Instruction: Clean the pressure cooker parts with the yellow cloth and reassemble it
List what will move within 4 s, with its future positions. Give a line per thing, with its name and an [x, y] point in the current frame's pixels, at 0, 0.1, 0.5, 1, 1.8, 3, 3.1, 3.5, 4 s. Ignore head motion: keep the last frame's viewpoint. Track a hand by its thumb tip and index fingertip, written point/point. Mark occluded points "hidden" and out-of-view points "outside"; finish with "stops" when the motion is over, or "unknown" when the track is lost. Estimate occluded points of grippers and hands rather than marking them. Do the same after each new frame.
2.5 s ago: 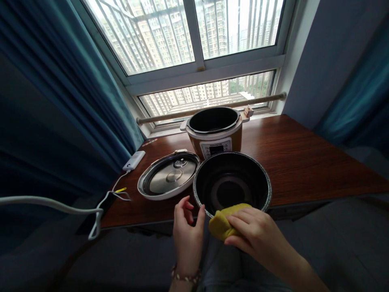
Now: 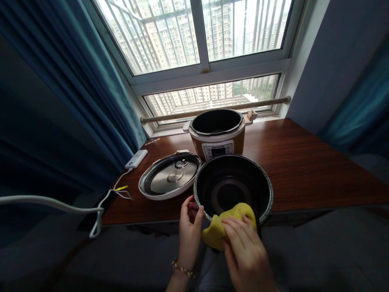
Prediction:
yellow cloth with black trim: [227, 225] [221, 228] [224, 222] [206, 207] [218, 165] [220, 221] [221, 222] [222, 227] [303, 191]
left hand: [199, 205]/[193, 198] [193, 210]/[187, 200] [229, 239]/[232, 221] [200, 213]/[209, 204] [214, 163]/[217, 166] [219, 237]/[226, 223] [223, 238]/[230, 224] [222, 247]/[222, 231] [192, 203]/[192, 207]
right hand: [230, 239]/[220, 225] [223, 238]/[212, 224] [253, 223]/[240, 216] [269, 218]/[256, 215] [268, 218]/[256, 215] [267, 219]/[255, 216] [269, 221]/[255, 216] [223, 261]/[224, 219] [324, 192]/[320, 185]

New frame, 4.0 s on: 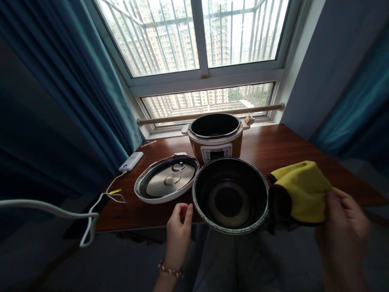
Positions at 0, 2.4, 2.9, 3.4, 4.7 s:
yellow cloth with black trim: [299, 193] [237, 244] [221, 239] [219, 235] [257, 194]
golden inner pot with black interior: [230, 195] [247, 197] [243, 195] [243, 194] [245, 191]
left hand: [192, 205]/[191, 210] [214, 177]/[212, 180] [216, 174]/[216, 175] [215, 175]/[218, 176] [226, 180]/[231, 188]
right hand: [319, 194]/[314, 187] [235, 253]/[244, 244] [220, 252]/[225, 241] [220, 248]/[225, 239] [262, 187]/[262, 167]

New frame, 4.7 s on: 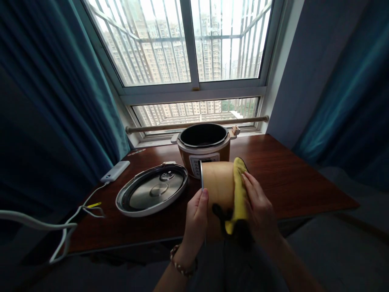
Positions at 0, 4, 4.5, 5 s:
yellow cloth with black trim: [238, 203] [227, 211] [230, 199] [222, 184]
golden inner pot with black interior: [226, 200] [225, 206] [220, 203] [219, 208]
left hand: [209, 190]/[214, 198] [192, 265]/[193, 237] [227, 230]/[237, 188] [228, 185]/[227, 166]
right hand: [242, 196]/[243, 176] [222, 231]/[214, 212] [230, 240]/[257, 206] [223, 236]/[244, 210]

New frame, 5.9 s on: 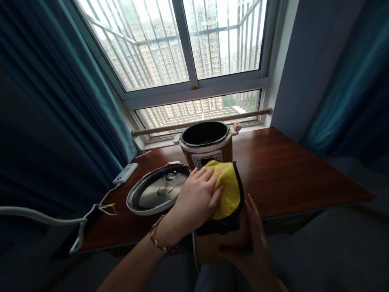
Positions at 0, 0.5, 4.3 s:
yellow cloth with black trim: [223, 192] [215, 169] [215, 174]
golden inner pot with black interior: [221, 219] [218, 217] [221, 210]
left hand: [224, 186]/[224, 174] [220, 169]/[214, 177] [214, 161]/[212, 172]
right hand: [222, 245]/[248, 205] [221, 256]/[247, 221] [230, 261]/[255, 243]

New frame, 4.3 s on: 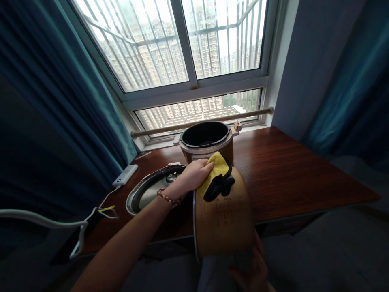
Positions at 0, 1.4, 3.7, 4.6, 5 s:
yellow cloth with black trim: [216, 176] hidden hidden [258, 184] [256, 183]
golden inner pot with black interior: [223, 213] [217, 213] [236, 212] [225, 208] [225, 208]
right hand: [233, 268]/[260, 248] [220, 251]/[230, 240] [267, 196]/[262, 201] [261, 187]/[261, 189] [258, 187]/[258, 189]

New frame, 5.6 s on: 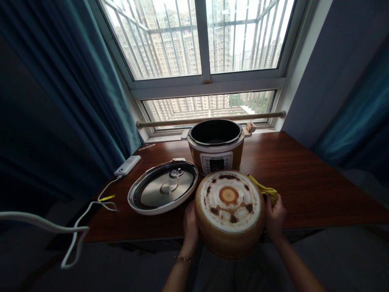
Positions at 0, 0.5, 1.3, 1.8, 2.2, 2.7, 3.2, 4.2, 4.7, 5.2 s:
yellow cloth with black trim: [264, 190] [264, 190] [253, 197] [223, 216] [240, 208] [248, 190] [265, 207] [241, 195] [263, 202] [243, 225]
left hand: [194, 204]/[199, 200] [196, 206]/[200, 200] [199, 209]/[195, 195] [198, 209]/[194, 196] [198, 210]/[194, 196] [197, 210]/[194, 196] [197, 210]/[194, 196] [196, 210]/[193, 196] [197, 210]/[194, 196] [192, 214]/[192, 197]
right hand: [266, 195]/[267, 196] [267, 195]/[267, 195] [255, 209]/[250, 196] [216, 253]/[203, 227] [228, 215]/[221, 196] [240, 175]/[234, 171] [266, 201]/[255, 198] [230, 184]/[225, 177] [261, 187]/[256, 186] [229, 221]/[224, 203]

